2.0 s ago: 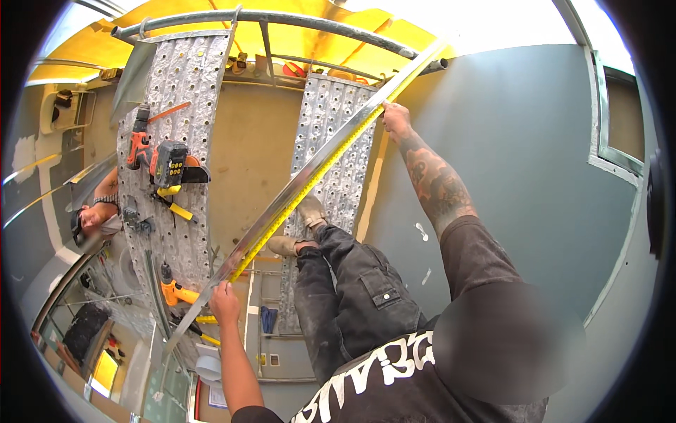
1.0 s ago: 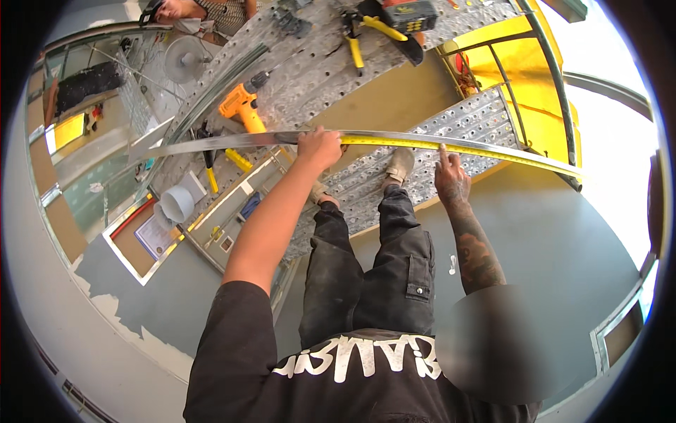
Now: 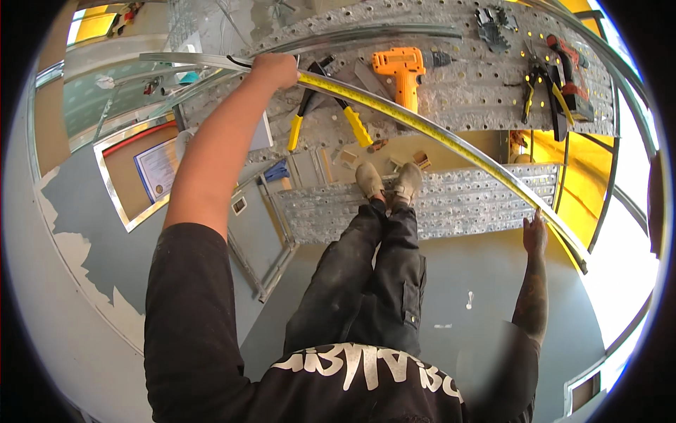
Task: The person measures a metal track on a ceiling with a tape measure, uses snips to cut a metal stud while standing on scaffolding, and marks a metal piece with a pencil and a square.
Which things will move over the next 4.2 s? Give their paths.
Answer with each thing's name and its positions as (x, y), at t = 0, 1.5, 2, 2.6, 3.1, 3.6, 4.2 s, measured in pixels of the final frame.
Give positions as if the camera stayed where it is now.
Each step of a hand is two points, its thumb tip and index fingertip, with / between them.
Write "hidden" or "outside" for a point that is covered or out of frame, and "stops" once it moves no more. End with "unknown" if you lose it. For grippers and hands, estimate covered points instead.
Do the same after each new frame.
long silver metal track: (401, 112) (341, 102) (312, 95) (302, 93) (317, 97) (284, 90) (268, 88)
tape measure with yellow blade: (297, 75) (292, 77) (270, 71) (271, 75) (267, 76) (227, 71) (223, 73)
left hand: (296, 75)/(285, 74) (290, 81)/(281, 78) (269, 71)/(259, 74) (270, 77)/(265, 76) (268, 76)/(257, 79) (230, 69)/(220, 68) (232, 71)/(222, 73)
right hand: (525, 220)/(539, 205) (452, 166)/(469, 140) (445, 155)/(461, 134) (450, 154)/(464, 136) (455, 158)/(472, 139) (459, 159)/(474, 141) (464, 162)/(480, 143)

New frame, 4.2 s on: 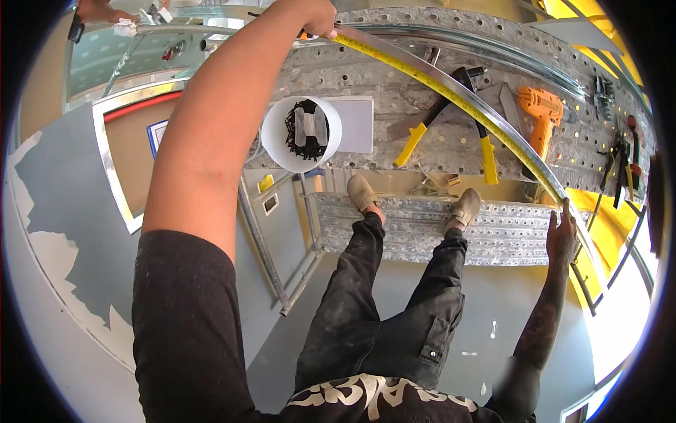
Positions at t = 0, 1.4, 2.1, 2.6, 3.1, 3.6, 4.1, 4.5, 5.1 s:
long silver metal track: (454, 85) (435, 99) stops
tape measure with yellow blade: (317, 33) (318, 35) (317, 36) (317, 37) (317, 37) (382, 98) (424, 217) (408, 247) (393, 122)
orange pencil: hidden hidden (404, 47) (404, 46) (404, 47) (509, 186) (498, 272) hidden hidden
left hand: (334, 35)/(314, 33) (333, 37)/(317, 35) (331, 37)/(314, 37) (334, 36)/(313, 37) (334, 37)/(313, 35) (377, 101)/(372, 96) (417, 215)/(407, 212) (406, 253)/(396, 239) (391, 127)/(388, 109)
right hand: (554, 215)/(569, 200) (401, 30)/(407, 20) (388, 45)/(389, 43) (388, 45)/(390, 41) (389, 42)/(391, 40) (492, 166)/(491, 155) (489, 262)/(494, 251) (522, 243)/(524, 238) (520, 192)/(532, 176)

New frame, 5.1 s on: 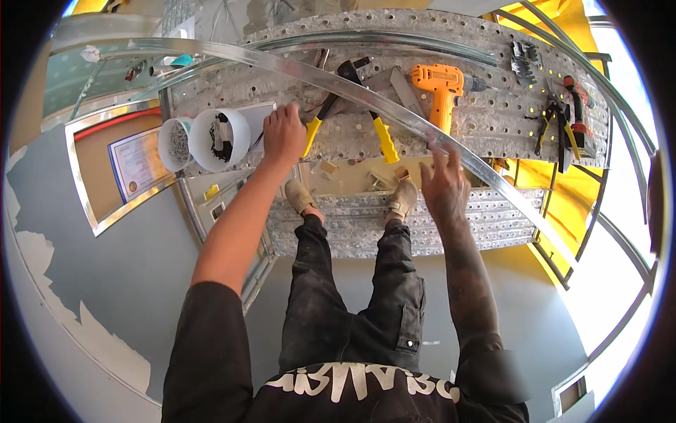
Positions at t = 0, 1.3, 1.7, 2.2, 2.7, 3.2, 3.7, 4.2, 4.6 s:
long silver metal track: (391, 109) (391, 109) (391, 109) (391, 109) (391, 109) (391, 109) (330, 88) (309, 137) (311, 137)
black hand riveter with yellow grips: (346, 102) (284, 206) (273, 203) (320, 129) (341, 103) stops
steel try square: (405, 91) (344, 105) (379, 132) (466, 168) (420, 157) (215, 204) (199, 246) (181, 217) (178, 220)
left hand: (299, 124)/(296, 108) (279, 240)/(268, 236) (264, 242)/(254, 237) (307, 165)/(297, 163) (355, 168)/(347, 157) (282, 233)/(274, 221) (254, 284)/(246, 270) (213, 271)/(204, 250) (207, 273)/(199, 254)
right hand: (426, 166)/(435, 148) (409, 131)/(428, 107) (409, 177)/(425, 165) (479, 256)/(491, 251) (411, 238)/(430, 232) (372, 137)/(381, 108) (378, 121)/(377, 111) (358, 172)/(362, 160) (356, 175)/(363, 161)

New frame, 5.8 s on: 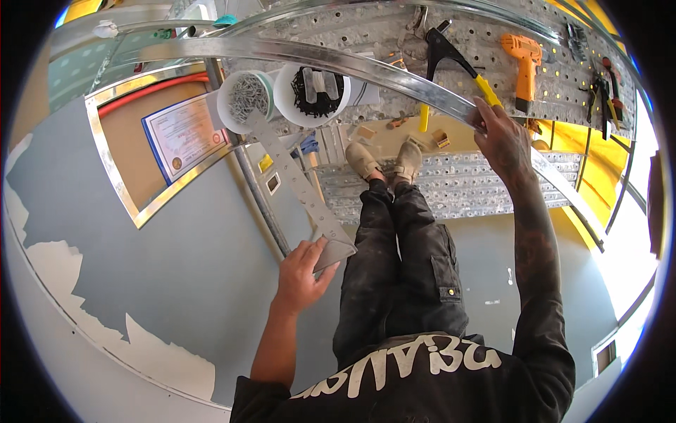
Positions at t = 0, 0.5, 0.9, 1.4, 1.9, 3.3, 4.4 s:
long silver metal track: (423, 91) (439, 78) (457, 71) (533, 21) outside (405, 80) (406, 97)
steel try square: (304, 194) (296, 193) (298, 194) (293, 198) (299, 186) (333, 53) (353, 71)
left hand: (335, 263)/(325, 240) (333, 261)/(322, 238) (331, 259)/(320, 237) (334, 265)/(323, 243) (343, 265)/(333, 243) (299, 104)/(320, 72) (316, 100)/(347, 85)
right hand: (479, 130)/(476, 106) (502, 130)/(505, 98) (514, 114)/(522, 95) (570, 81)/(584, 64) (595, 85)/(614, 60) (474, 120)/(474, 112) (461, 123)/(460, 117)

